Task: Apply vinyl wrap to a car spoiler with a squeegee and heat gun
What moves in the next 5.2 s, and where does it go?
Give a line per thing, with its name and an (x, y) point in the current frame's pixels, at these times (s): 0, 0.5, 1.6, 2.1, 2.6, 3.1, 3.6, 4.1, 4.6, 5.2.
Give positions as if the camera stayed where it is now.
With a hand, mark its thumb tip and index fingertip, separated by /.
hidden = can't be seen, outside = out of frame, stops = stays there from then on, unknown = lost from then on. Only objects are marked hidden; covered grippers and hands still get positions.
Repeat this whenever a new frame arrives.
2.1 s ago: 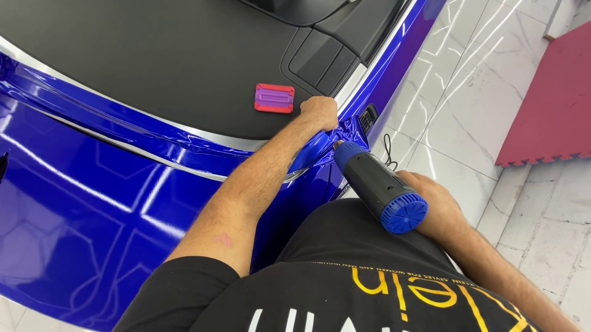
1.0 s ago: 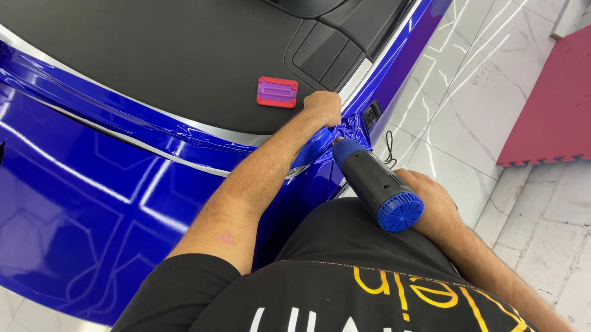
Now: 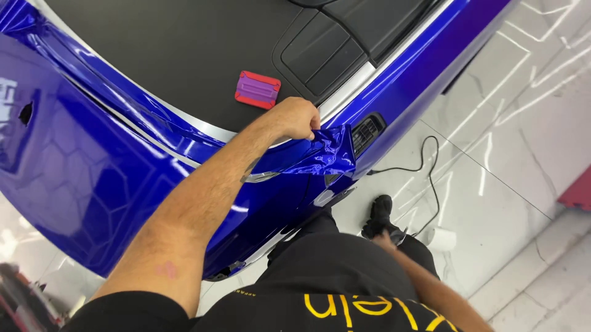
black and blue heat gun: (390, 236) (376, 227) hidden hidden hidden hidden hidden hidden hidden hidden
glossy blue vinyl wrap strip: (157, 124) (154, 124) (146, 119) (148, 120) (148, 117) (148, 117) (140, 120) stops
left hand: (312, 136)/(316, 130) (315, 136)/(320, 129) (318, 135)/(324, 131) (318, 135)/(323, 131) (316, 134)/(322, 131) (315, 133)/(322, 132) (301, 124)/(320, 105) (262, 152)/(268, 145) (299, 185)/(292, 153) (310, 184)/(293, 147)
right hand: (383, 236)/(380, 231) (364, 223)/(359, 219) (295, 188)/(308, 145) (285, 183)/(305, 141) (290, 182)/(306, 141) (292, 188)/(303, 147) (284, 189)/(294, 149) (281, 195)/(272, 158) (350, 194)/(349, 168) (389, 208)/(384, 197)

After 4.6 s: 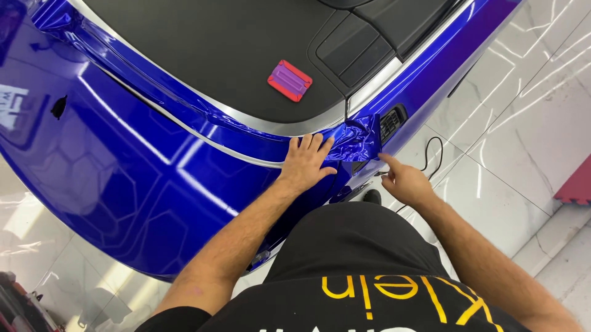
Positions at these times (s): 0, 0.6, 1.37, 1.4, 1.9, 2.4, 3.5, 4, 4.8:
red and purple squeegee: (290, 80) (290, 80) (290, 80) (290, 80) (290, 80) (290, 80) (201, 117) (188, 116) (187, 102)
left hand: (337, 169)/(330, 140) (347, 169)/(331, 133) (351, 165)/(343, 132) (350, 164)/(343, 132) (212, 154)/(216, 138) (175, 122)/(182, 108) (158, 122)/(165, 122) stops
right hand: (383, 178)/(380, 155) (414, 196)/(407, 186) (411, 209)/(400, 197) (411, 210)/(400, 197) (367, 197)/(366, 189) (308, 172)/(307, 165) (192, 119)/(205, 111) (180, 115)/(193, 105) (179, 98)/(193, 93)

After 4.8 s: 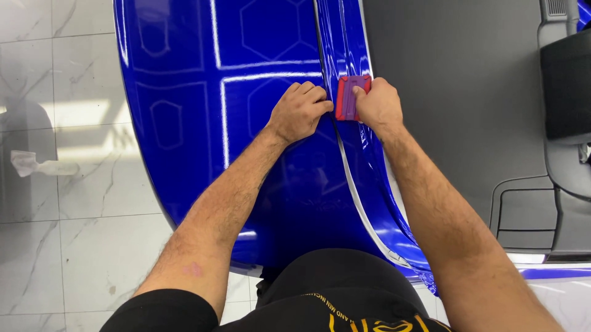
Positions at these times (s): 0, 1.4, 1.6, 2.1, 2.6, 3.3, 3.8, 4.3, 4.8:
red and purple squeegee: (353, 98) (449, 178) (448, 210) (361, 155) (356, 112) (370, 184) (372, 179) (380, 150) (370, 154)
left hand: (329, 104)/(328, 108) (326, 104)/(329, 107) (327, 106)/(338, 105) (326, 127)/(333, 128) (326, 127)/(331, 129) (326, 125)/(332, 125) (326, 123)/(335, 124) (324, 124)/(332, 125) (324, 124)/(331, 126)
right hand: (352, 89)/(365, 94) (459, 168)/(456, 174) (461, 199)/(455, 203) (361, 158)/(370, 154) (355, 114)/(364, 115) (371, 188)/(382, 185) (374, 181)/(384, 177) (372, 150)/(385, 146) (365, 154)/(383, 151)

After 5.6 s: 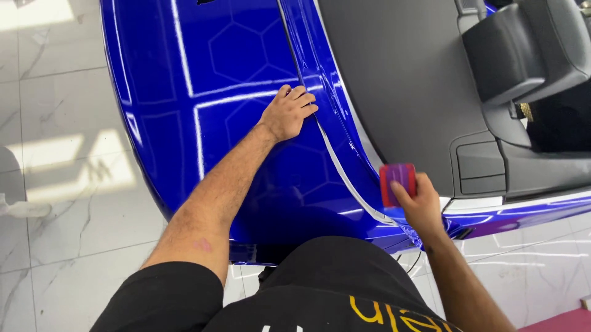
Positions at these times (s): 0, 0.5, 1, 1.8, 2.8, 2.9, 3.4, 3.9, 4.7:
red and purple squeegee: (398, 184) (413, 213) (409, 199) (405, 118) (416, 104) (416, 104) (416, 104) (416, 104) (384, 80)
glossy blue vinyl wrap strip: (325, 100) (325, 100) (312, 84) (302, 82) (301, 63) (301, 62) (304, 64) (309, 78) (308, 75)
left hand: (303, 109)/(313, 110) (325, 163)/(340, 159) (298, 50)/(282, 64) (290, 56)/(287, 63) (297, 50)/(292, 62) (296, 50)/(292, 62) (299, 55)/(291, 69) (300, 54)/(296, 66) (295, 58)/(292, 68)
right hand: (389, 183)/(403, 182) (412, 211)/(414, 205) (409, 197)/(407, 191) (400, 120)/(411, 113) (292, 77)/(296, 86) (294, 76)/(298, 85) (293, 74)/(298, 85) (401, 200)/(404, 213) (373, 76)/(381, 78)

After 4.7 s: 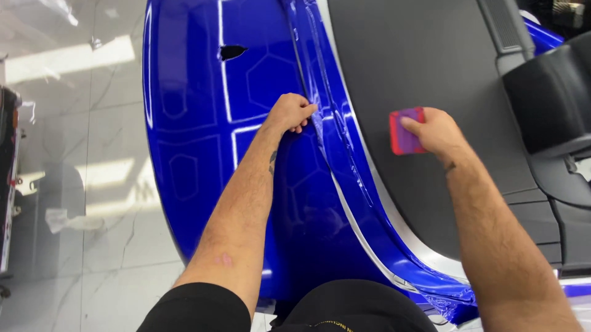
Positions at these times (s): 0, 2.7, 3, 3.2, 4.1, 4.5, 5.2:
black and blue heat gun: hidden outside outside (451, 91) (387, 89) (387, 86) (374, 66)
glossy blue vinyl wrap strip: (330, 120) (335, 131) (333, 128) (331, 122) stops
right hand: (396, 126)/(407, 126) outside (563, 223)/(558, 223) (435, 139)/(438, 145) (384, 130)/(394, 124) (389, 132)/(397, 127) (375, 109)/(383, 103)

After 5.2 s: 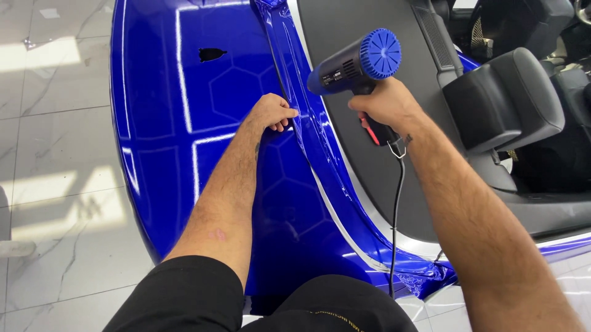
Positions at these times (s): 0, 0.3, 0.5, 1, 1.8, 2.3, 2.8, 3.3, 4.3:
black and blue heat gun: (356, 72) (359, 93) (338, 61) (317, 19) (405, 137) (479, 124) (454, 131) stops
red and purple squeegee: (371, 132) (371, 132) (371, 132) (371, 132) (371, 132) (371, 132) (371, 132) (374, 123) (317, 92)
right hand: (357, 108)/(363, 104) (360, 125)/(366, 121) (331, 96)/(341, 96) (315, 53)/(314, 49) (398, 168)/(400, 170) (459, 157)/(473, 158) (431, 151)/(444, 166) (364, 133)/(386, 120) (310, 93)/(319, 97)

